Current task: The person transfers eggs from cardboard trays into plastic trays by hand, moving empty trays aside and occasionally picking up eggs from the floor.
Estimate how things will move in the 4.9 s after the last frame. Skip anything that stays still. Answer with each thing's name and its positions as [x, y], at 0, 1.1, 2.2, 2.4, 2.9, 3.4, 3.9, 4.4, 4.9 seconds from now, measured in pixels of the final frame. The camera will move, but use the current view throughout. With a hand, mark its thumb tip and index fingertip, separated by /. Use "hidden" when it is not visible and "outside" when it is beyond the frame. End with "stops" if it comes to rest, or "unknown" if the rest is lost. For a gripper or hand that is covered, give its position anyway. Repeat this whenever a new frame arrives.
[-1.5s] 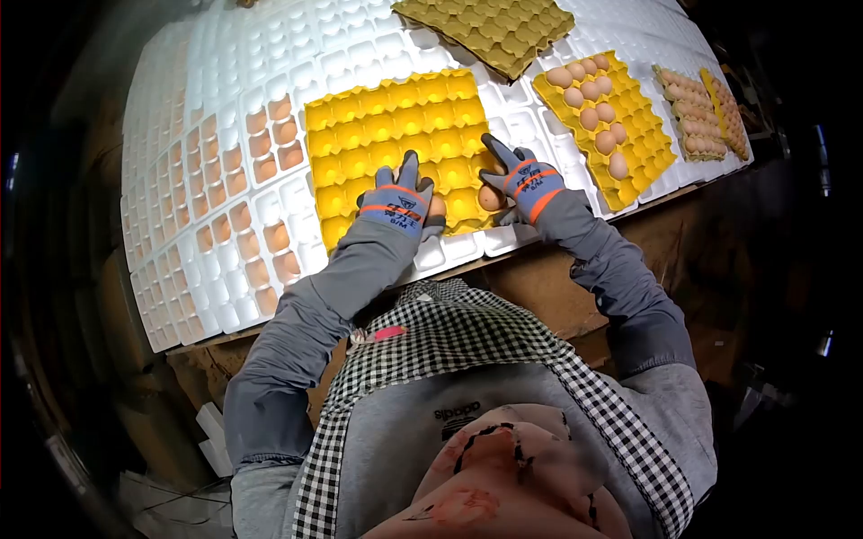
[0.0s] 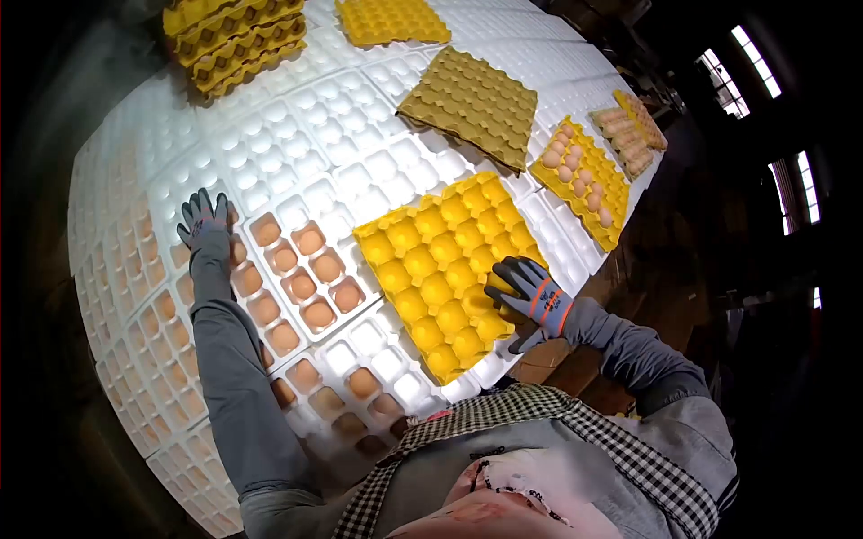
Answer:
yellow cardboard egg tray: [452, 274] [494, 107] [468, 85] stops
yellow cardboard egg tray: hidden [673, 418] [627, 452] [623, 451] [614, 453] [612, 439] [635, 315] [511, 237] [501, 238]
handful of brown eggs: hidden hidden hidden hidden hidden hidden [615, 395] [529, 333] [568, 349]
handful of brown eggs: hidden hidden hidden hidden hidden hidden hidden [569, 292] [636, 250]
left hand: [226, 201]/[203, 188] [419, 292]/[396, 279] [615, 421]/[597, 424] [611, 441]/[610, 433] [611, 437]/[610, 434] [627, 403]/[619, 406] [617, 292]/[605, 278] [479, 264]/[446, 256] [569, 355]/[556, 339]
right hand: [512, 333]/[486, 287] [554, 211]/[550, 175] [631, 465]/[623, 461] [625, 464]/[618, 459] [623, 468]/[618, 461] [623, 461]/[620, 452] [696, 322]/[687, 303] [595, 190]/[577, 176] [635, 265]/[619, 252]

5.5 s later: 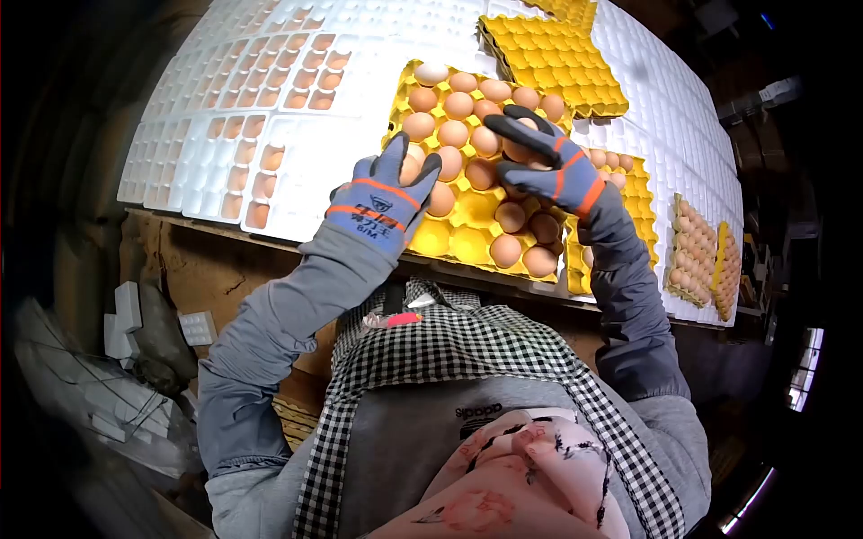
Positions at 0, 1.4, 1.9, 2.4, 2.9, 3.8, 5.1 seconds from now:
handful of brown eggs: [411, 167] [297, 161] hidden hidden hidden hidden hidden
handful of brown eggs: hidden hidden [399, 184] [410, 146] [355, 106] [167, 205] hidden
handful of brown eggs: hidden hidden [461, 158] [532, 127] [495, 105] hidden hidden
left hand: [424, 207]/[445, 159] [337, 159]/[346, 137] [394, 209]/[405, 162] [405, 174]/[423, 131] [360, 112]/[359, 94] [170, 189]/[165, 179] [433, 85]/[447, 54]
right hand: [515, 173]/[502, 117] [409, 30]/[417, 11] [457, 170]/[458, 124] [521, 119]/[517, 92] [476, 104]/[479, 84] [188, 152]/[187, 139] [520, 105]/[521, 80]

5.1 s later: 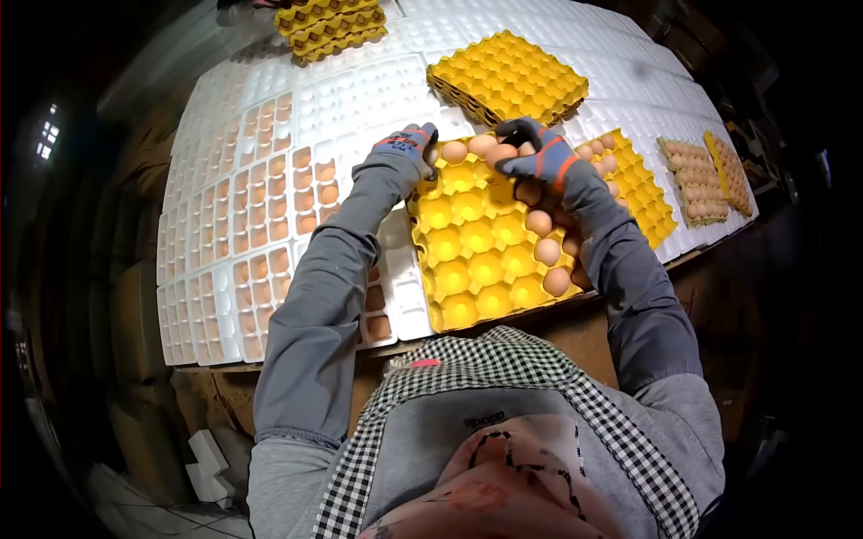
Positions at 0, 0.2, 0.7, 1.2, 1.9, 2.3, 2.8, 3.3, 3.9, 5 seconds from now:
handful of eggs: [429, 152] [426, 149] [333, 216] [205, 337] [254, 279] hidden hidden hidden hidden hidden
handful of brown eggs: [510, 155] [524, 127] [397, 134] [207, 285] hidden hidden hidden hidden hidden hidden
handful of brown eggs: hidden hidden hidden hidden hidden hidden [515, 135] [527, 164] [377, 225] hidden
handful of brown eggs: hidden hidden hidden hidden hidden hidden [593, 140] [599, 159] [451, 162] hidden
left hand: [431, 168]/[427, 133] [437, 142]/[438, 113] [308, 211]/[324, 192] [214, 335]/[198, 329] [263, 278]/[251, 257] [366, 218]/[355, 193] [519, 134]/[518, 111] [538, 173]/[536, 140] [406, 236]/[376, 208] [358, 134]/[354, 123]
right hand: [513, 155]/[501, 130] [519, 133]/[503, 99] [399, 122]/[374, 124] [212, 297]/[198, 286] [303, 254]/[297, 237] [512, 183]/[523, 145] [599, 123]/[586, 111] [599, 154]/[579, 128] [461, 186]/[438, 153] [395, 135]/[387, 117]

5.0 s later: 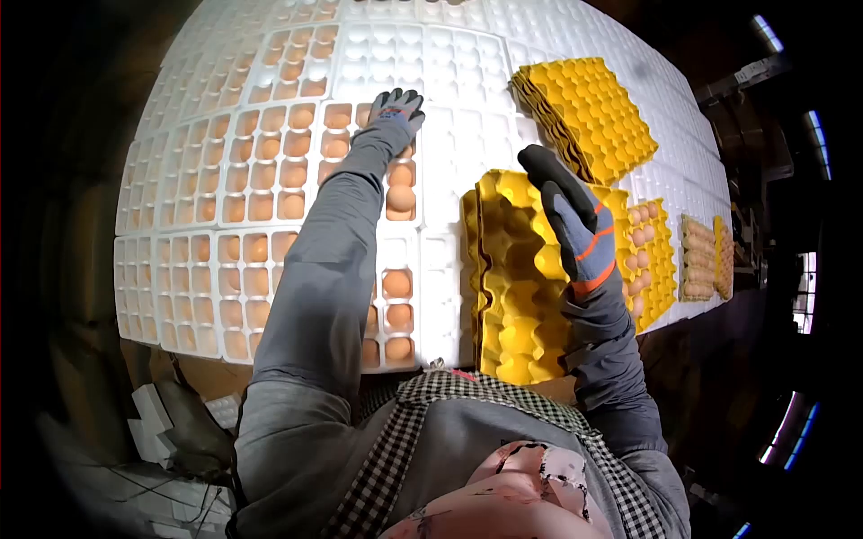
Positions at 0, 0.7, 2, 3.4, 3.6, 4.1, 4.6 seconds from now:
yellow cardboard egg tray: [546, 274] [546, 274] [546, 274] [546, 274] [546, 274] [562, 272] [628, 149]
handful of brown eggs: hidden [607, 299] [613, 307] [388, 116] hidden hidden hidden
handful of brown eggs: hidden [628, 301] [638, 330] [443, 83] hidden hidden hidden
left hand: [423, 113]/[419, 95] [409, 231]/[408, 198] [627, 288]/[626, 275] [417, 125]/[408, 97] [420, 73]/[408, 60] [436, 71]/[420, 48] [495, 331]/[491, 293]
right hand: [554, 190]/[542, 155] [628, 303]/[641, 277] [623, 358]/[630, 333] [429, 81]/[435, 60] [515, 93]/[506, 63] [604, 356]/[594, 333] [602, 196]/[628, 144]

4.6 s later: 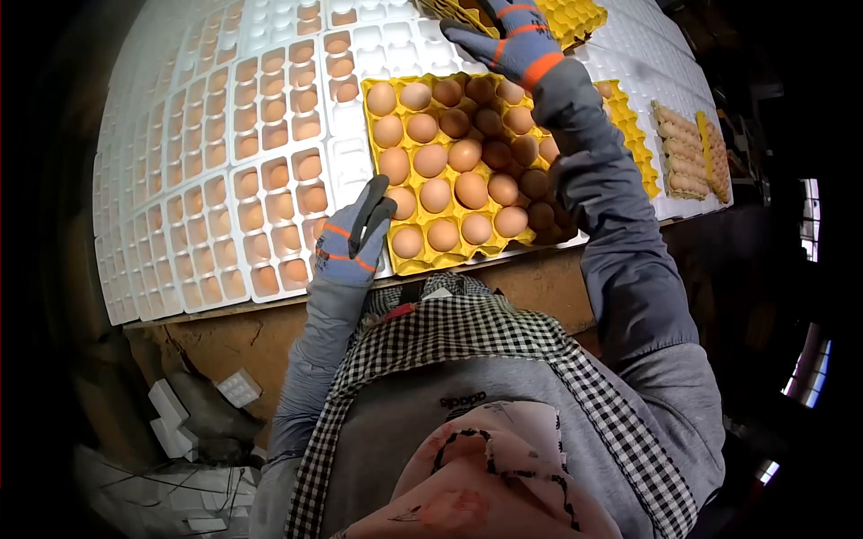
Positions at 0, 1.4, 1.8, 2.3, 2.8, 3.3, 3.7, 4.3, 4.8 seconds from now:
yellow cardboard egg tray: [539, 16] [518, 1] stops
handful of brown eggs: hidden [358, 178] [226, 63] [217, 37] hidden hidden hidden hidden hidden
handful of brown eggs: hidden [423, 62] [285, 29] hidden hidden hidden hidden hidden hidden
handful of brown eggs: hidden hidden hidden hidden hidden [394, 163] [382, 105] [361, 90] [283, 1]
handful of brown eggs: hidden hidden hidden hidden hidden [491, 111] [494, 94] [438, 29] outside
left hand: [389, 213]/[379, 174] [379, 183]/[341, 143] [248, 68]/[222, 48] [227, 24]/[219, 26] [304, 18]/[306, 5] [402, 168]/[379, 134] [391, 160]/[400, 108] [382, 110]/[369, 73] [303, 3]/outside
right hand: [462, 34]/outside [412, 64]/[399, 44] [275, 24]/[280, 7] [273, 7]/outside [508, 76]/[504, 58] [471, 118]/[454, 87] [497, 97]/[472, 69] [447, 9]/[416, 9] outside

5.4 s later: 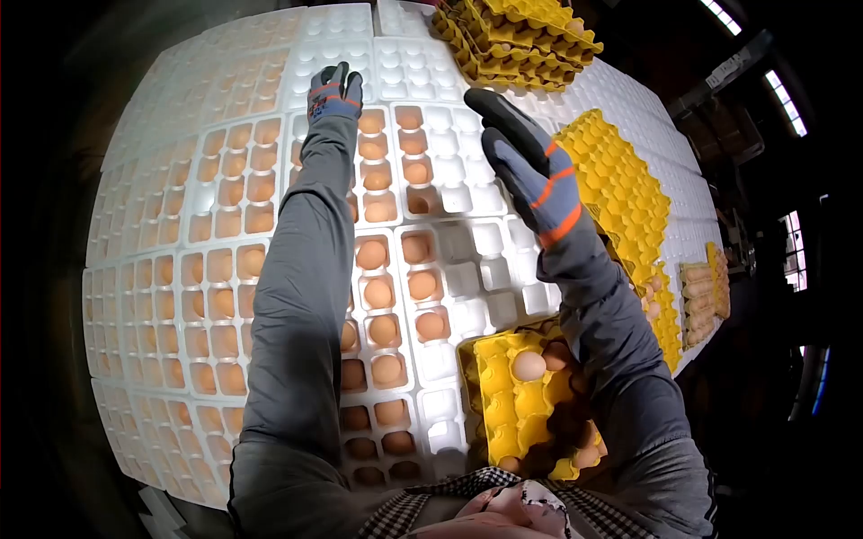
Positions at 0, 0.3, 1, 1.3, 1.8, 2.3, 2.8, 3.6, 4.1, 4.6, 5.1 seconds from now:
handful of eggs: hidden hidden [594, 358] [596, 380] [553, 398] [427, 263] [442, 131] hidden hidden hidden hidden
handful of brown eggs: hidden hidden [645, 346] [633, 336] [657, 352] [471, 195] hidden hidden hidden hidden hidden
handful of brown eggs: hidden hidden hidden hidden hidden hidden hidden [610, 374] [601, 397] [591, 419] [388, 341]
handful of eggs: hidden hidden hidden hidden hidden hidden hidden [635, 370] [650, 390] [627, 403] [491, 289]
left hand: [361, 84]/[343, 73] [399, 170]/[391, 134] [599, 359]/[604, 307] [608, 382]/[608, 353] [572, 402]/[557, 374] [456, 268]/[445, 252] [453, 135]/[436, 108] [614, 384]/[619, 355] [627, 407]/[631, 365] [591, 423]/[589, 403] [371, 336]/[382, 299]
right hand: [492, 141]/[482, 101] [638, 341]/[643, 293] [653, 353]/[646, 313] [645, 328]/[644, 315] [676, 358]/[639, 318] [459, 210]/[453, 175] [623, 178]/[591, 134] [631, 372]/[635, 353] [659, 395]/[652, 368] [618, 428]/[617, 404] [512, 291]/[480, 253]

